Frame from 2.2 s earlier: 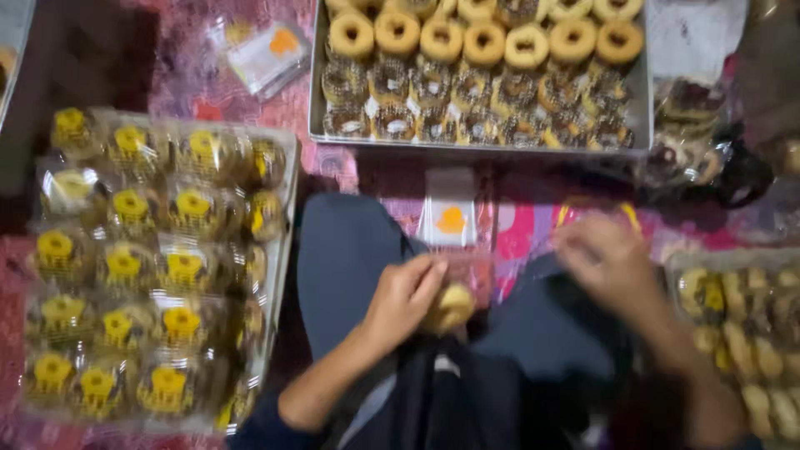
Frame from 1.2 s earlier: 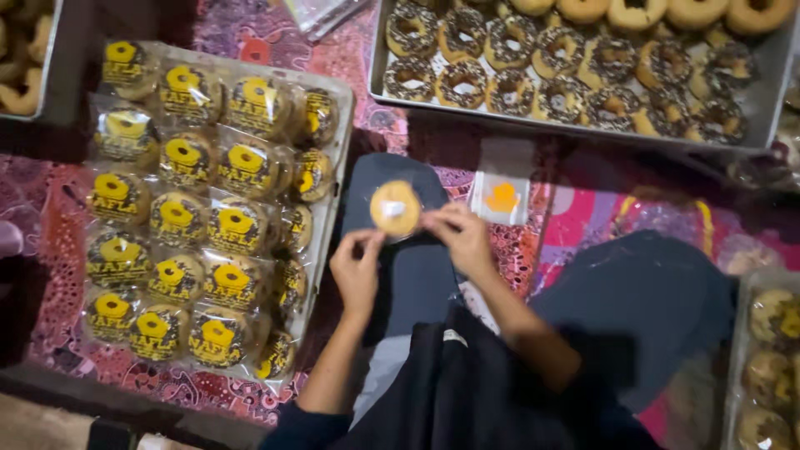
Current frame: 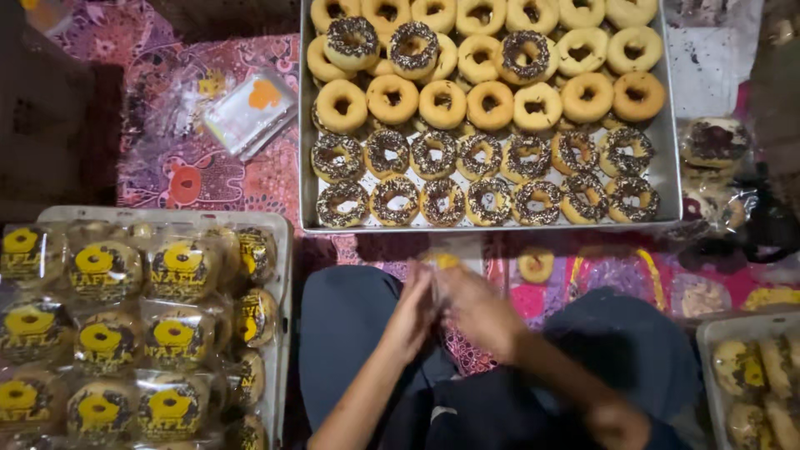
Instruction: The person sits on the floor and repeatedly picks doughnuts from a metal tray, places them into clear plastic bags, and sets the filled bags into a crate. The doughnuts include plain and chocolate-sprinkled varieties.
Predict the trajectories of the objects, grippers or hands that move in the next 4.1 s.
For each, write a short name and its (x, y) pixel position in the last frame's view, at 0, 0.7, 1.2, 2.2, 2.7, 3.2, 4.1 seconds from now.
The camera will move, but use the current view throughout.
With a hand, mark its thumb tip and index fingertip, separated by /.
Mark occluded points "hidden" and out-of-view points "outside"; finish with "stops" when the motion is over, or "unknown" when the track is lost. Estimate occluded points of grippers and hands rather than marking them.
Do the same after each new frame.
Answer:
chocolate-sprinkled doughnut: (525, 56) (496, 258) (472, 285) (390, 302) (357, 309) (517, 259) (538, 275)
clear bag with yellow logo: (442, 266) (396, 250) (454, 273) (384, 300) (358, 310) (518, 259) (538, 275)
clear bag with yellow logo: hidden hidden hidden (461, 296) (461, 296) (461, 296) (448, 307)
left hand: (424, 275)/(407, 255) (371, 247)/(407, 233) (469, 306)/(466, 286) outside (351, 383)/(346, 378) (449, 316)/(433, 283) (407, 298)/(417, 284)
right hand: (454, 289)/(443, 273) (484, 285)/(576, 190) (496, 357)/(582, 298) (524, 448)/(496, 383) (407, 358)/(405, 349) (533, 266)/(541, 262) (465, 377)/(453, 333)

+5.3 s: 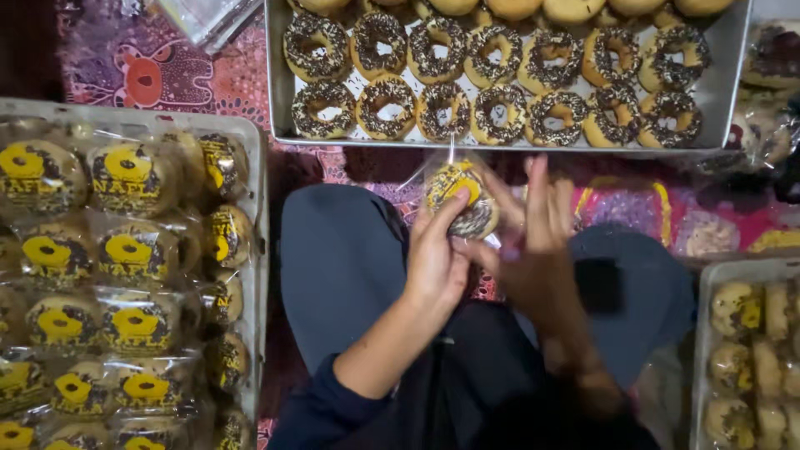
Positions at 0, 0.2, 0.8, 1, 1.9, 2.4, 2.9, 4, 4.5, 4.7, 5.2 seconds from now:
chocolate-sprinkled doughnut: (464, 204) (474, 248) (496, 400) (495, 392) (530, 213) (550, 194) stops
chocolate-sprinkled doughnut: hidden hidden hidden hidden hidden hidden hidden hidden (415, 179) (441, 195) (472, 226)
clear bag with yellow logo: (460, 191) (480, 241) (501, 404) (496, 395) (531, 213) (550, 194) stops
clear bag with yellow logo: hidden hidden (449, 224) (449, 224) (449, 224) (449, 218) (436, 234) (300, 163) (348, 155) (400, 183) (467, 217)
left hand: (457, 199)/(452, 177) (459, 231)/(439, 204) (499, 389)/(517, 378) (503, 417)/(516, 400) (410, 249)/(397, 237) (427, 233)/(426, 219) (424, 231)/(439, 233) (260, 148)/(289, 130) (351, 153)/(364, 128) (411, 168)/(407, 142) (460, 231)/(475, 215)
right hand: (467, 248)/(552, 169) (499, 277)/(516, 250) (629, 275)/(638, 263) (496, 371)/(492, 356) (538, 226)/(540, 217) (474, 233)/(493, 195) (436, 261)/(432, 241) unknown

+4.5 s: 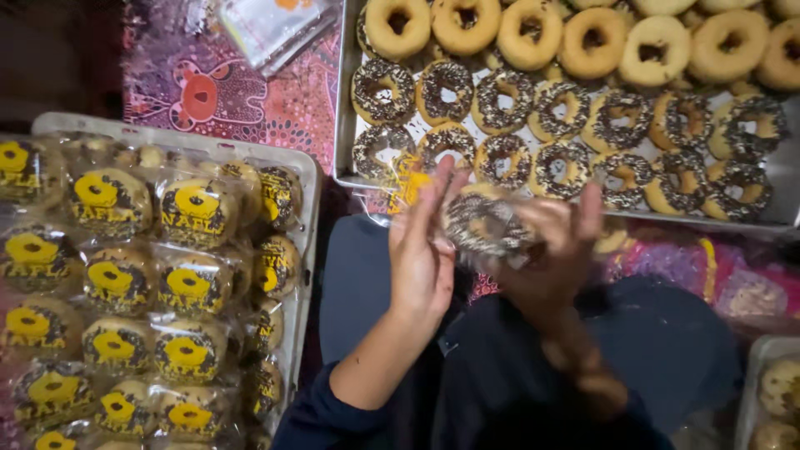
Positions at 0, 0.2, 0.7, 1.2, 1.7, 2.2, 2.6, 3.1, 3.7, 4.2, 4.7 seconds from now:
chocolate-sprinkled doughnut: (610, 238) (610, 238) (610, 238) (610, 238) (610, 238) (610, 238) (610, 238) (610, 238) (610, 238) (610, 238) (616, 252)
chocolate-sprinkled doughnut: (485, 226) (508, 242) (538, 278) (543, 431) outside outside outside outside (459, 402) (426, 297) (529, 238)
clear bag with yellow logo: (610, 238) (610, 238) (610, 238) (610, 238) (610, 238) (610, 238) (610, 238) (610, 238) (610, 238) (610, 238) (616, 252)
clear bag with yellow logo: (410, 190) (465, 225) (533, 268) (549, 427) outside outside (537, 439) (538, 446) (459, 394) (425, 296) (529, 238)
left hand: (417, 192)/(429, 162) (482, 215)/(476, 182) (523, 279)/(538, 262) (528, 409)/(543, 399) (531, 442)/(544, 429) (535, 442)/(559, 421) (526, 413)/(554, 403) outside/(544, 435) (427, 370)/(442, 357) (407, 323)/(405, 308) (528, 245)/(529, 229)
right hand: (480, 247)/(534, 202) (518, 278)/(635, 212) (576, 326)/(583, 317) (625, 411)/(633, 398) (597, 434)/(599, 419) (592, 436)/(599, 419) (561, 448)/(559, 424) (655, 386)/(670, 361) (478, 343)/(459, 339) (455, 301)/(459, 282) (599, 277)/(599, 255)

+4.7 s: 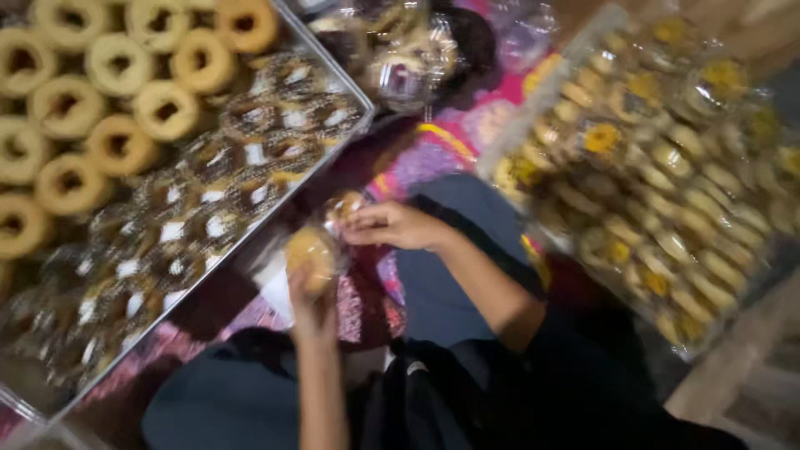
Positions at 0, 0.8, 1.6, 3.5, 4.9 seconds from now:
chocolate-sprinkled doughnut: (311, 257) (705, 142) (681, 111) hidden hidden
clear bag with yellow logo: (311, 257) (705, 142) (681, 111) hidden hidden
clear bag with yellow logo: (307, 267) (307, 267) (307, 267) (307, 267) (182, 417)
left hand: (307, 266)/(308, 250) (358, 209)/(329, 194) (373, 199)/(344, 185) (276, 300)/(256, 285) outside/(156, 397)
right hand: (361, 235)/(351, 219) (733, 149)/(719, 141) (668, 146)/(702, 112) unknown

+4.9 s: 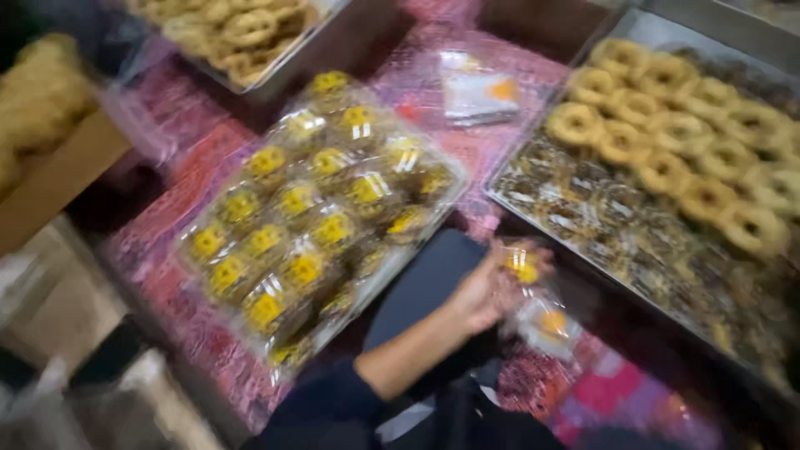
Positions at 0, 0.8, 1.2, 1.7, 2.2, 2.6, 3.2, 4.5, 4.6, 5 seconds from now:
golden doughnut with sprinkled side: hidden hidden (619, 350) (605, 405) (573, 446) (517, 394) (622, 328) (679, 363) stops
browned doughnut with sprinkled side: outside outside outside outside outside outside outside outside outside (628, 357)
clear bag with yellow logo: (521, 265) (565, 274) (617, 330) (603, 409) outside (523, 394) (624, 327) (679, 363) stops
clear bag with yellow logo: (550, 325) (550, 325) (550, 325) (550, 325) (550, 325) (550, 325) (550, 325) (594, 197) (618, 236) (655, 297)
left hand: (498, 242)/(535, 244) (567, 290)/(571, 262) (618, 341)/(627, 342) (590, 395)/(594, 350) (578, 436)/(586, 439) (522, 338)/(532, 341) (550, 329)/(556, 301) (570, 186)/(598, 197) (594, 216)/(617, 223) (635, 266)/(662, 276)
right hand: (736, 245)/(737, 221) (515, 303)/(526, 280) (584, 364)/(611, 347) (636, 393)/(635, 385) outside/(726, 406) (550, 362)/(542, 353) (625, 331)/(636, 330) outside outside (671, 395)/(646, 345)

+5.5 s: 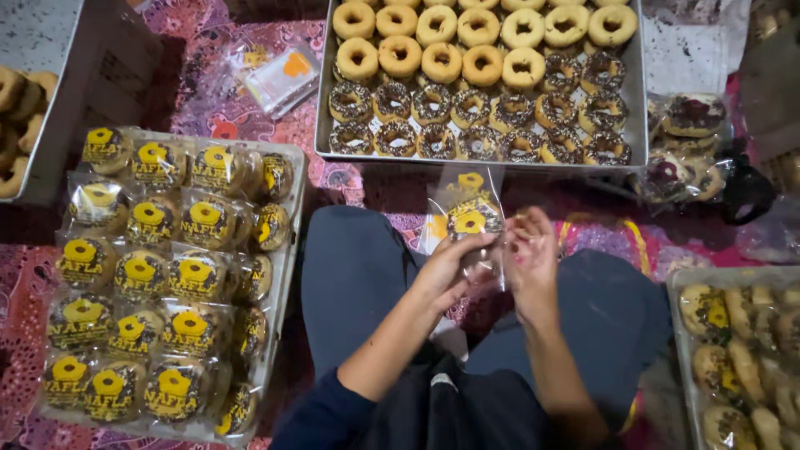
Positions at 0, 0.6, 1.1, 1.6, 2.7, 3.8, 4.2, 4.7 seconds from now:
browned doughnut with sprinkled side: (474, 229) (463, 348) (433, 319) (346, 279) (532, 211) stops
golden doughnut with sprinkled side: (482, 66) (482, 66) (482, 66) (482, 66) (482, 66) (482, 66) (491, 154) (464, 233)
clear bag with yellow logo: (469, 222) (471, 341) (436, 322) (348, 282) (532, 211) stops
clear bag with yellow logo: (451, 231) (451, 231) (451, 231) (451, 231) (473, 246) (368, 203) (394, 184) (453, 207)
left hand: (485, 239)/(497, 227) (457, 302)/(469, 300) (416, 285)/(445, 271) (338, 303)/(332, 298) (452, 228)/(428, 208) (342, 188)/(366, 178) (365, 161)/(389, 147) (464, 213)/(457, 187)
right hand: (499, 260)/(530, 217) (508, 271)/(516, 258) (435, 329)/(433, 306) (381, 289)/(382, 289) (474, 236)/(471, 235) (463, 117)/(474, 110) (516, 147)/(498, 139) (493, 252)/(491, 218)

